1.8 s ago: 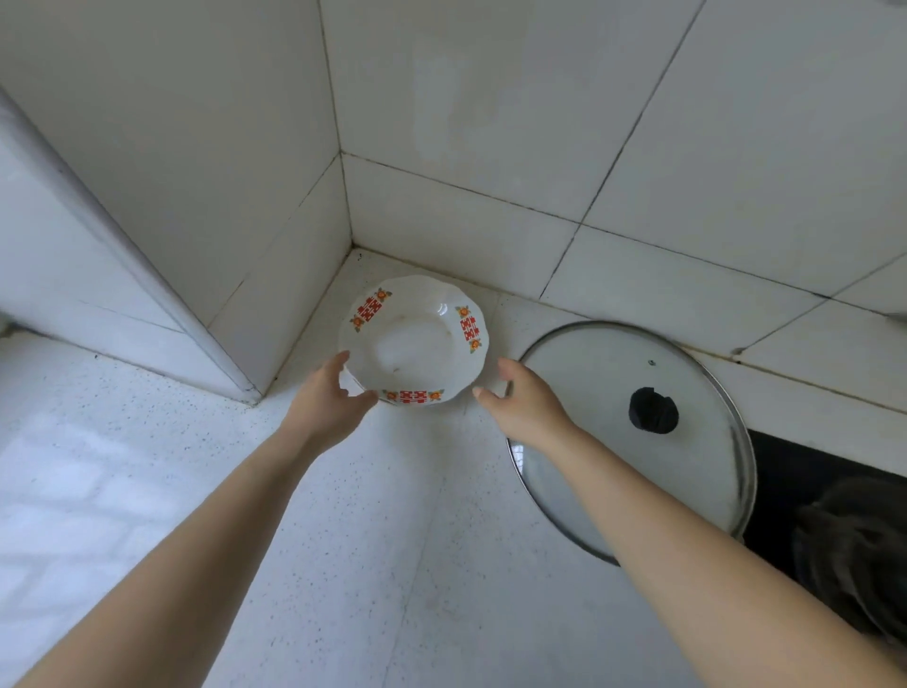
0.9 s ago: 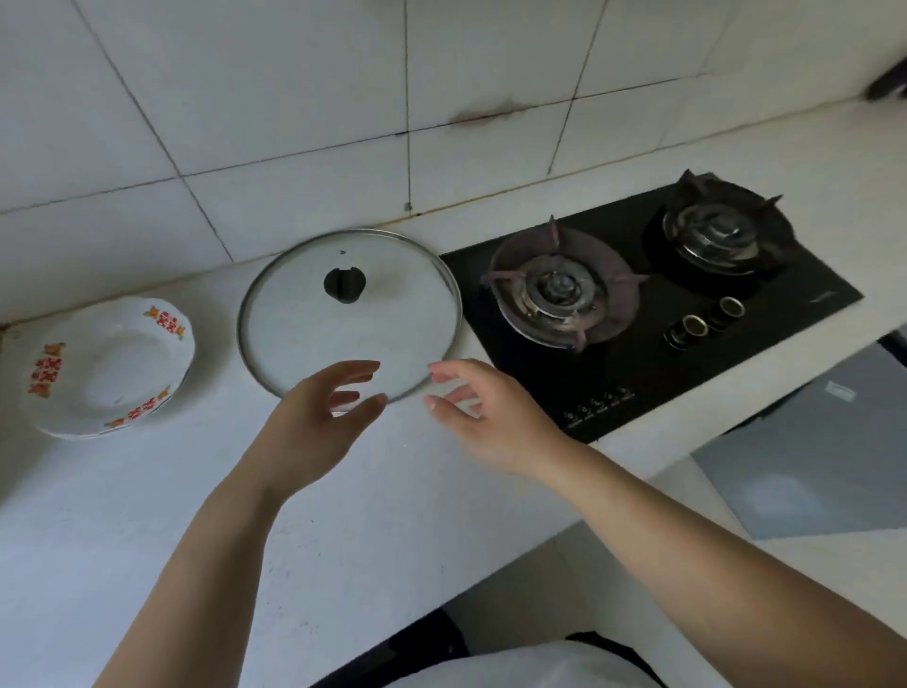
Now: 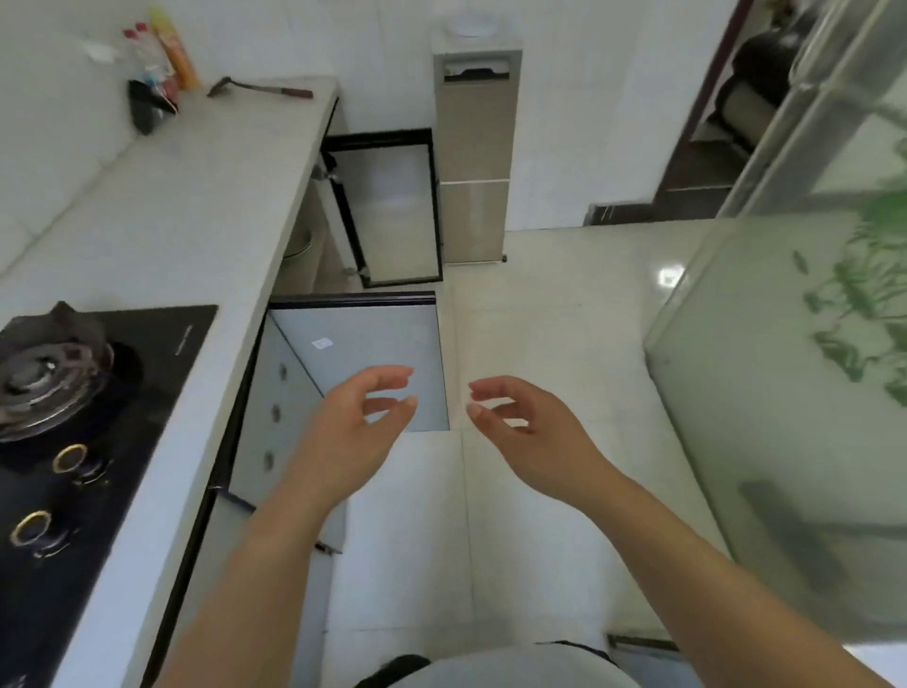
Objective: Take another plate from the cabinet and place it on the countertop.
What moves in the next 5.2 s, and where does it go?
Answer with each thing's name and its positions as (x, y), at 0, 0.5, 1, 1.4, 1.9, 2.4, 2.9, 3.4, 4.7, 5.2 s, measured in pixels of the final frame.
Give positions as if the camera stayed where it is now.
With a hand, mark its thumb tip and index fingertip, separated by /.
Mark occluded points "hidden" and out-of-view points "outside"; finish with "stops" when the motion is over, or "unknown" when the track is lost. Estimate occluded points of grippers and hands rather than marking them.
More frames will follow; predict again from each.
left hand: (412, 394)/(417, 367) (447, 251)/(449, 236) (505, 190)/(509, 179) (540, 124)/(542, 116) (471, 117)/(469, 111) (394, 67)/(388, 64) (335, 83)/(326, 81) (336, 113)/(326, 115) (326, 247)/(315, 247) (316, 264)/(300, 265)
right hand: (469, 401)/(465, 387) (497, 249)/(496, 244) (541, 179)/(543, 176) (567, 115)/(564, 108) (500, 102)/(492, 99) (417, 59)/(409, 57) (354, 65)/(343, 66) (341, 92)/(330, 98) (334, 225)/(327, 226) (322, 231)/(315, 230)

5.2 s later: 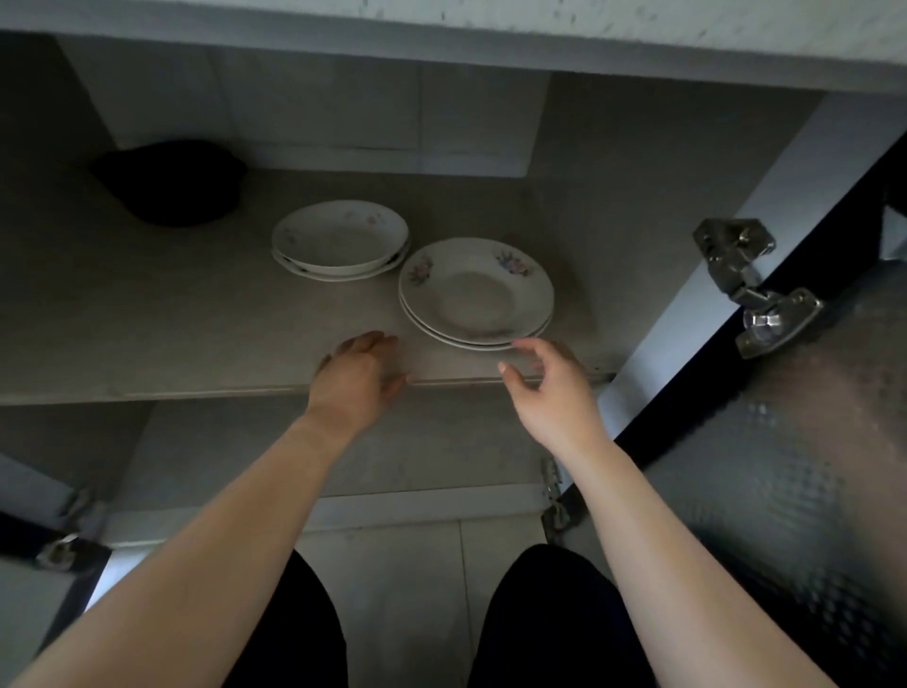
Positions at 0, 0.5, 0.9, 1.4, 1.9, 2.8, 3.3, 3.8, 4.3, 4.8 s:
stack of white plates with blue and orange flowers: (476, 292) (476, 292) (475, 292) (477, 291) (476, 293) (441, 327) (437, 342) (435, 347) (382, 391) (135, 448)
left hand: (403, 380)/(391, 340) (396, 382)/(390, 348) (397, 378)/(391, 343) (416, 308)/(401, 295) (413, 307)/(413, 285) (379, 347)/(358, 312) (371, 364)/(353, 322) (367, 362)/(366, 318) (302, 417)/(283, 360) outside
right hand: (502, 362)/(509, 341) (488, 362)/(492, 340) (485, 356)/(487, 340) (484, 348)/(484, 338) (486, 349)/(487, 340) (496, 334)/(505, 313) (496, 349)/(507, 321) (499, 351)/(500, 317) (457, 383)/(462, 342) (306, 416)/(313, 351)

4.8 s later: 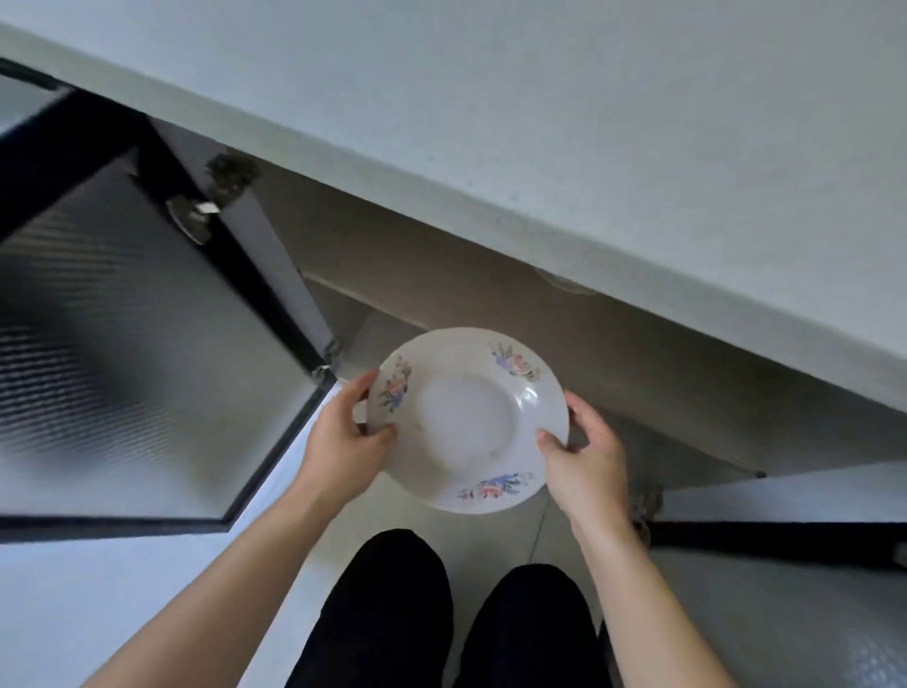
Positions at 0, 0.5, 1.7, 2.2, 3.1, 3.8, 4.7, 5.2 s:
stack of white plates with blue and orange flowers: (468, 420) hidden hidden hidden hidden outside outside outside
right hand: (542, 431)/(558, 389) (393, 434)/(451, 260) unknown

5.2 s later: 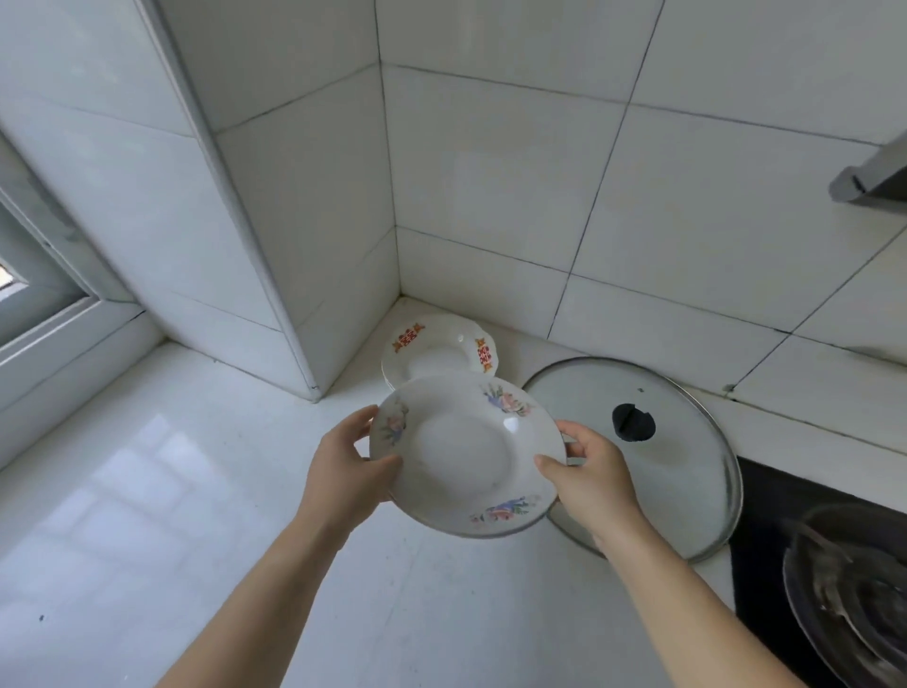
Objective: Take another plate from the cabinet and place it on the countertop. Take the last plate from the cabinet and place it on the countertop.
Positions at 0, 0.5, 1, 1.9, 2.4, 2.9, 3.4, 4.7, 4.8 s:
stack of white plates with blue and orange flowers: (468, 454) (439, 385) (440, 369) (436, 356) (438, 354) (438, 349) (432, 345) hidden hidden
left hand: (396, 463)/(399, 409) (387, 396)/(394, 363) (392, 380)/(390, 351) (411, 389)/(414, 360) (424, 408)/(424, 393) (420, 409)/(425, 396) (440, 402)/(442, 387) unknown
right hand: (539, 458)/(540, 425) (495, 395)/(496, 369) (489, 377)/(491, 356) (462, 397)/(470, 376) (464, 409)/(463, 397) (464, 408)/(462, 395) (480, 400)/(486, 387) unknown

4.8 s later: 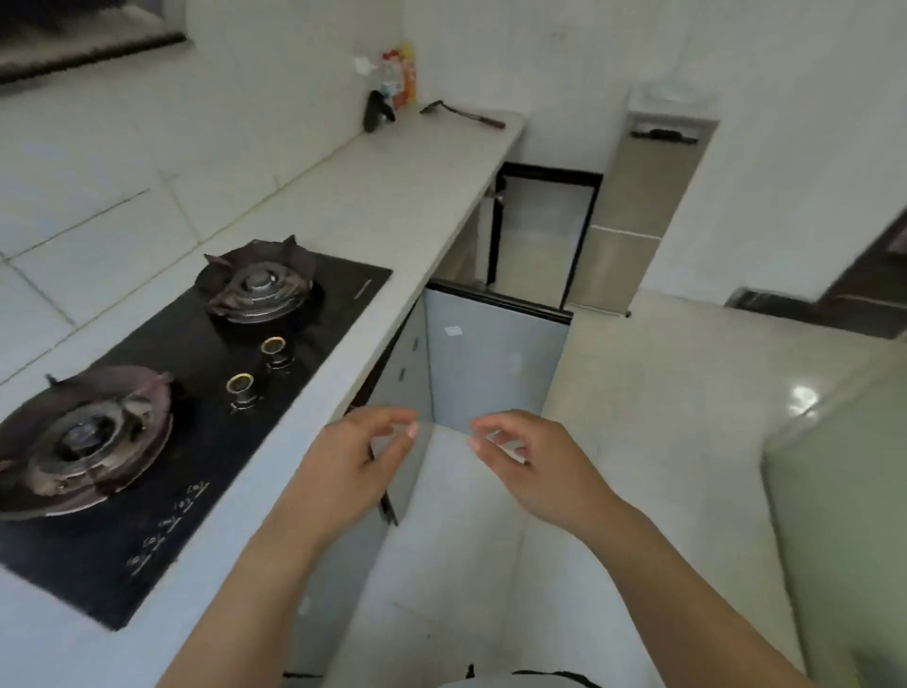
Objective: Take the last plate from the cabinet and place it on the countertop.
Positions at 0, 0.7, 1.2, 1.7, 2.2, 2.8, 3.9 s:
left hand: (416, 425)/(424, 411) (542, 287)/(548, 283) (593, 232)/(598, 229) (686, 189)/(686, 189) (657, 162)/(654, 164) (571, 121)/(566, 122) (507, 202)/(498, 205)
right hand: (471, 439)/(465, 426) (590, 294)/(586, 292) (632, 236)/(629, 237) (716, 188)/(710, 192) (689, 161)/(682, 165) (592, 116)/(583, 121) (512, 197)/(501, 202)

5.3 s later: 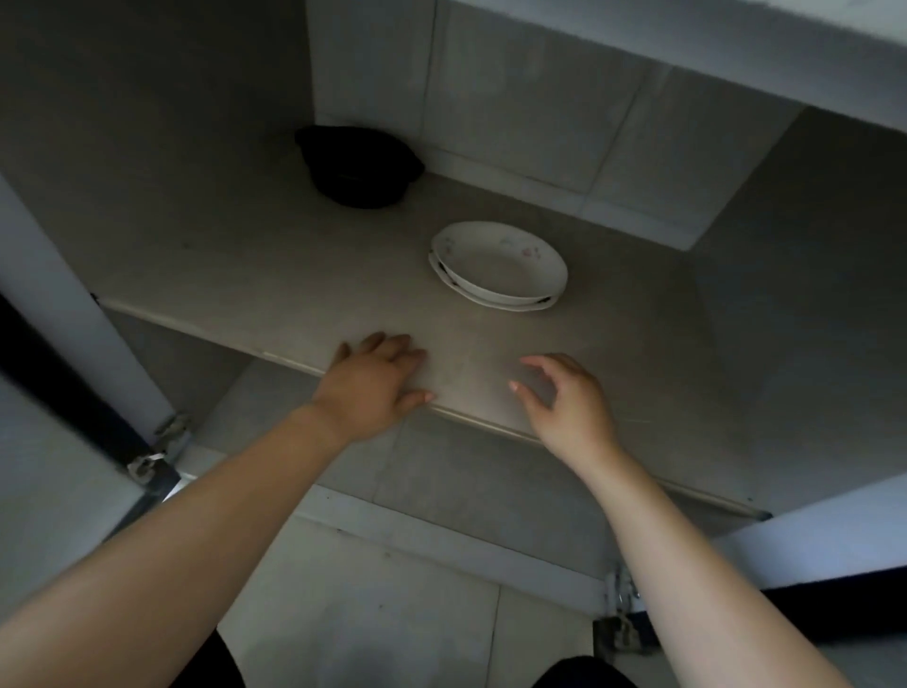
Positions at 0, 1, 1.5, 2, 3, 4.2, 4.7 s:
stack of white plates with small pink flowers: (499, 264) (497, 267) (505, 297) (526, 354) (538, 368) (502, 403) (322, 460)
left hand: (437, 395)/(426, 351) (433, 394)/(423, 345) (431, 393)/(420, 349) (426, 392)/(414, 361) (474, 364)/(461, 333) (417, 404)/(445, 361) (227, 493)/(240, 418)
right hand: (514, 385)/(522, 366) (508, 314)/(507, 297) (519, 348)/(517, 335) (537, 420)/(534, 407) (602, 372)/(619, 355) (562, 425)/(571, 383) (422, 462)/(429, 409)

